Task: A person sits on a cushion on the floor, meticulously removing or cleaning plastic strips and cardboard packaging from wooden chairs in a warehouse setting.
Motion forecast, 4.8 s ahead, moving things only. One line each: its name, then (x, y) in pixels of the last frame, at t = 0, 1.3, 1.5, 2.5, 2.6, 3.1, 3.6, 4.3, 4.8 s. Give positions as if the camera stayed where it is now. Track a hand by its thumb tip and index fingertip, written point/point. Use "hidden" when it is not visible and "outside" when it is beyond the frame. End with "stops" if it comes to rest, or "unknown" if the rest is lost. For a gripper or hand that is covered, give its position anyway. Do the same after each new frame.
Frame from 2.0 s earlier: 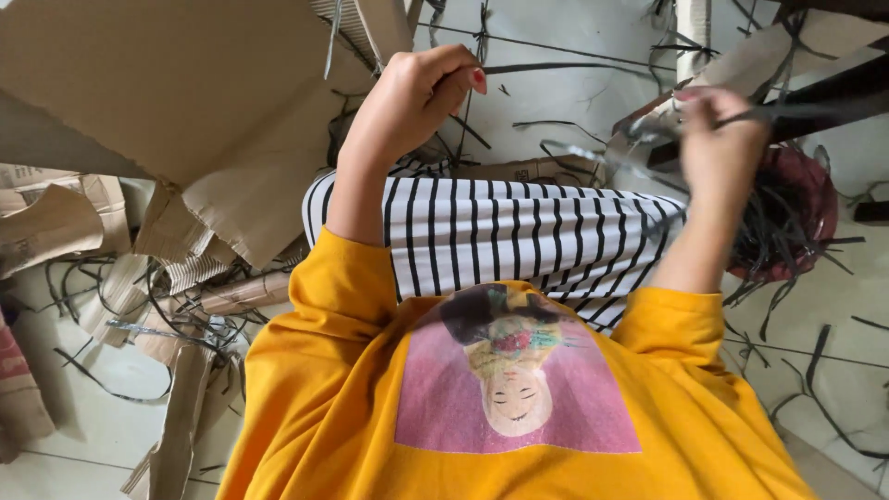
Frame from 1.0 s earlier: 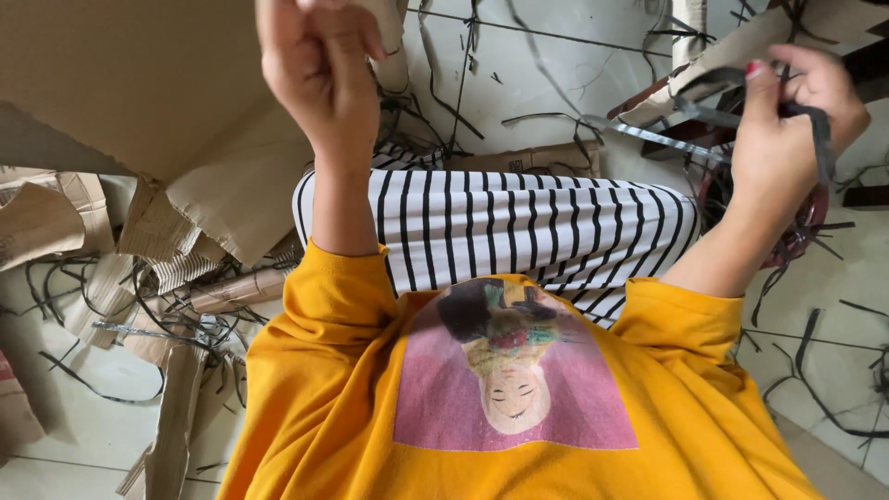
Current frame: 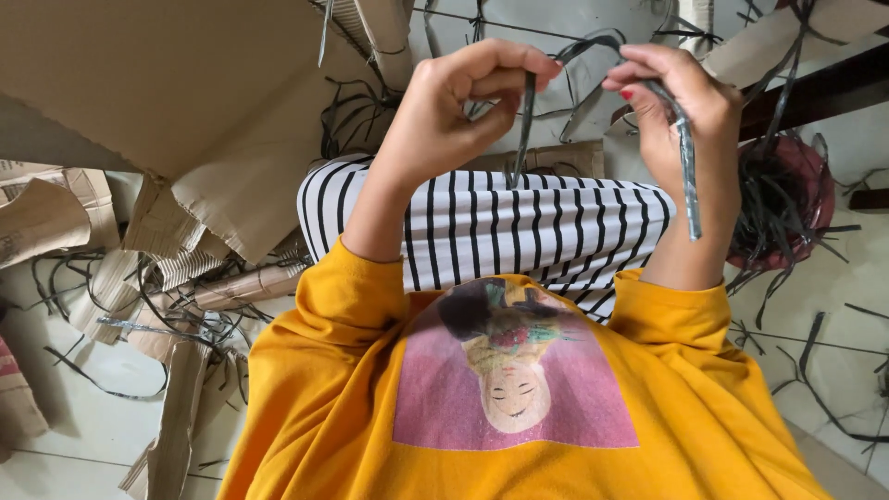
folded black plastic strip: (600, 42) (567, 109) (568, 105) (594, 118) (598, 117) (600, 122) (594, 132) (593, 138) (562, 148)
left hand: (507, 104)/(549, 74) (568, 106)/(585, 109) (561, 109)/(571, 111) (588, 119)/(599, 110) (599, 117)/(608, 103) (600, 123)/(606, 118) (596, 139)/(603, 127) (595, 146)/(601, 141) (566, 171)/(561, 178)
right hand: (623, 75)/(625, 55) (549, 151)/(537, 181) (573, 131)/(572, 132) (586, 120)/(611, 123) (584, 120)/(607, 123) (592, 125)/(607, 128) (591, 125)/(600, 104) (597, 128)/(600, 125) (548, 180)/(552, 188)

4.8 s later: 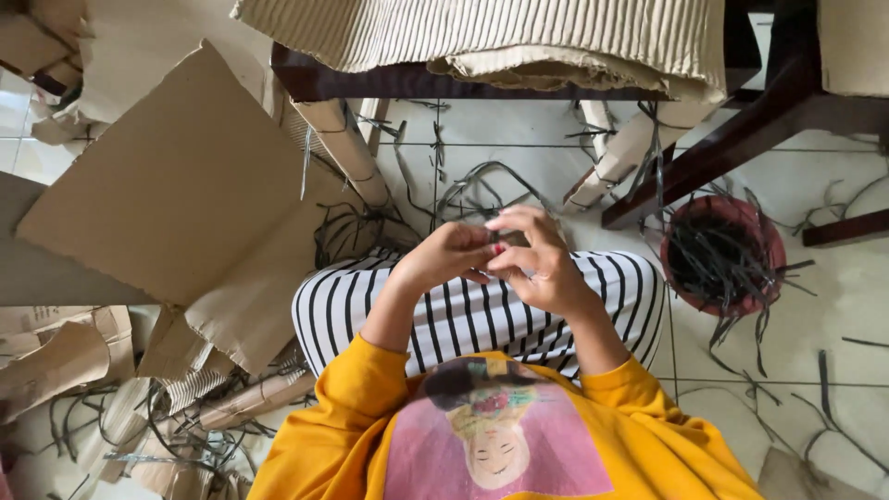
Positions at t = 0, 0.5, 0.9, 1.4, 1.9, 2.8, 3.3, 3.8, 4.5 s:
folded black plastic strip: (495, 233) (515, 224) (523, 225) (513, 221) (517, 221) (489, 219) (484, 215) (472, 216) (483, 212)
left hand: (503, 250)/(504, 257) (515, 227)/(514, 218) (516, 227)/(521, 216) (513, 225)/(508, 216) (512, 224)/(507, 206) (481, 203)/(481, 204) (498, 204)/(498, 220) (469, 189)/(482, 199) (477, 220)/(471, 224)
right hand: (487, 260)/(491, 266) (524, 224)/(519, 232) (532, 215)/(539, 217) (513, 227)/(517, 220) (525, 224)/(520, 227) (484, 247)/(488, 245) (490, 223)/(486, 231) (476, 231)/(469, 234) (493, 204)/(490, 205)

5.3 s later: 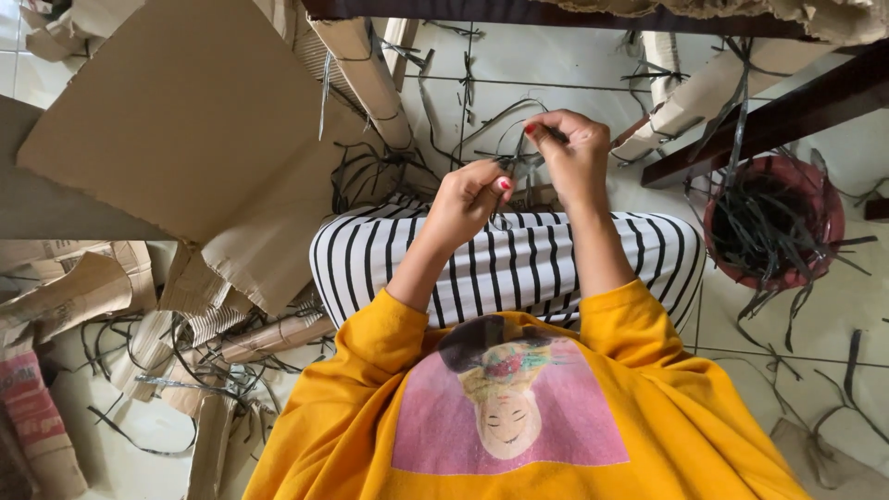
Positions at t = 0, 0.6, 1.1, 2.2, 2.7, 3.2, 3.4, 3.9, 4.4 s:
folded black plastic strip: (517, 160) (499, 180) (516, 179) (582, 152) (538, 157) (612, 126) (585, 122) (584, 166) (620, 134)
left hand: (509, 175)/(504, 200) (500, 211)/(504, 192) (529, 221)/(511, 158) (459, 167)/(455, 189) (525, 158)/(517, 171) (493, 178)/(498, 175) (513, 163)/(491, 98) (519, 161)/(522, 178) (513, 166)/(518, 172)
right hand: (527, 122)/(524, 123) (508, 191)/(501, 176) (533, 157)/(537, 152) (701, 131)/(688, 151) (544, 170)/(558, 180) unknown

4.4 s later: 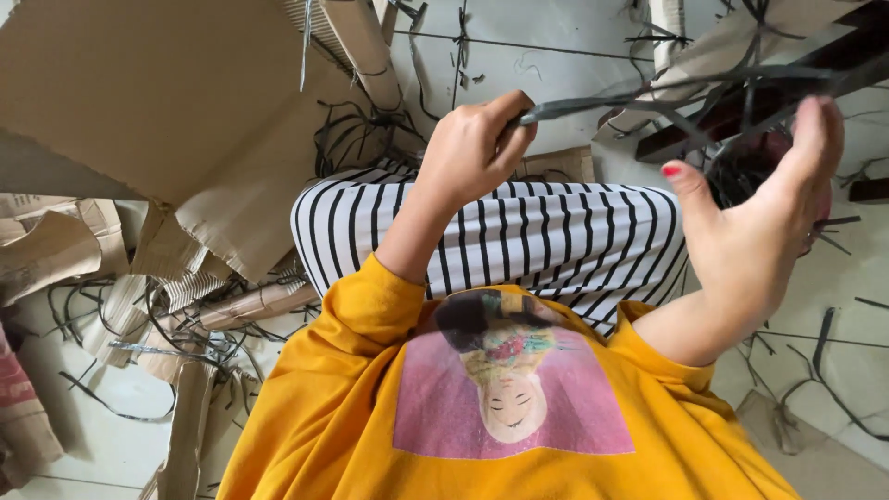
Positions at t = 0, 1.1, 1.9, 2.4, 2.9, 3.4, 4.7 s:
folded black plastic strip: (639, 97) (524, 138) outside outside hidden hidden hidden
left hand: (524, 128)/(528, 136) (438, 105)/(454, 117) (478, 90)/(460, 43) (403, 152)/(408, 137) (379, 191)/(381, 191) (380, 189)/(378, 187) (465, 141)/(461, 151)
right hand: (665, 163)/(805, 100) (579, 169)/(566, 142) outside (480, 166)/(479, 163) (415, 166)/(411, 162) (402, 141)/(391, 128) (642, 105)/(623, 128)

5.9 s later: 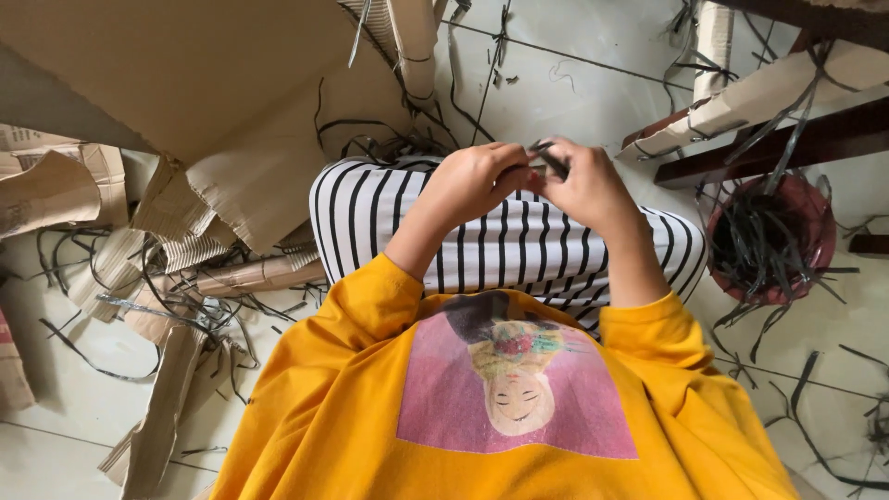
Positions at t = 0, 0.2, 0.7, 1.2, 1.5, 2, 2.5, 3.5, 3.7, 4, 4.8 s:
long black plastic strip: (545, 157) (568, 126) (582, 141) (552, 181) (605, 146) (575, 152) stops
long gray-black plastic strip: hidden hidden hidden hidden hidden hidden hidden (434, 138) (451, 112) (456, 132) (486, 151)
left hand: (525, 169)/(520, 172) (507, 155)/(506, 160) (496, 153)/(494, 162) (495, 155)/(492, 165) (489, 155)/(486, 167) (492, 150)/(491, 165) (494, 193)/(497, 184) (482, 220)/(481, 214) (485, 217)/(485, 212) (469, 181)/(466, 148) (489, 172)/(508, 188)
right hand: (530, 179)/(540, 166) (572, 128)/(577, 151) (571, 165)/(558, 161) (528, 198)/(525, 174) (651, 113)/(629, 144) (542, 170)/(562, 170) (586, 225)/(594, 153) (455, 140)/(456, 144) (479, 109)/(479, 121) (507, 116)/(507, 125) (541, 144)/(542, 133)

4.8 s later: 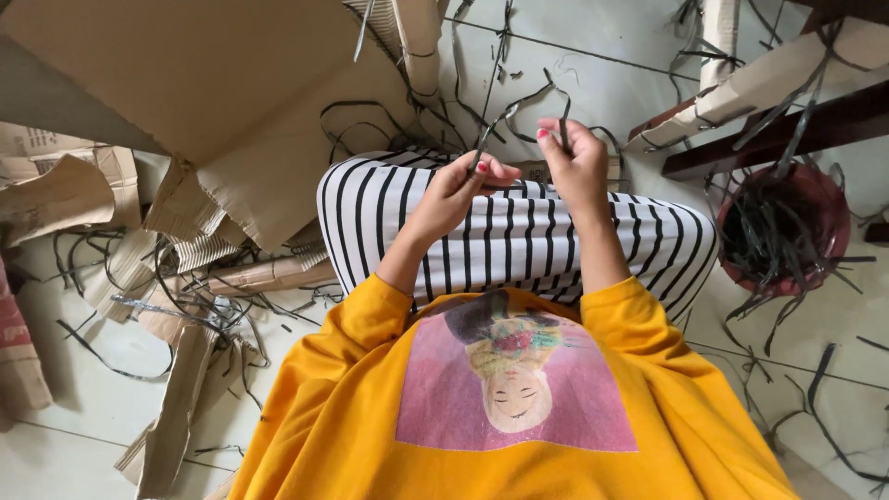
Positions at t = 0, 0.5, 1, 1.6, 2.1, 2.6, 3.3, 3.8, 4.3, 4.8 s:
long gray-black plastic strip: (486, 142) (534, 124) (540, 114) (541, 122) (530, 107) (536, 102) (514, 90) (501, 127) (508, 128) (519, 131)
left hand: (489, 162)/(508, 177) (482, 154)/(485, 171) (489, 137)/(486, 155) (475, 137)/(471, 153) (473, 132)/(471, 146) (463, 123)/(451, 144) (450, 121)/(453, 139) (473, 116)/(482, 135) (503, 127)/(507, 131) (524, 129)/(511, 109)
right hand: (541, 134)/(542, 123) (600, 90)/(590, 98) (598, 99)/(591, 100) (631, 87)/(634, 74) (617, 97)/(620, 85) (610, 94)/(620, 60) (612, 102)/(619, 89) (559, 113)/(552, 97) (502, 133)/(507, 121) (514, 120)/(519, 122)

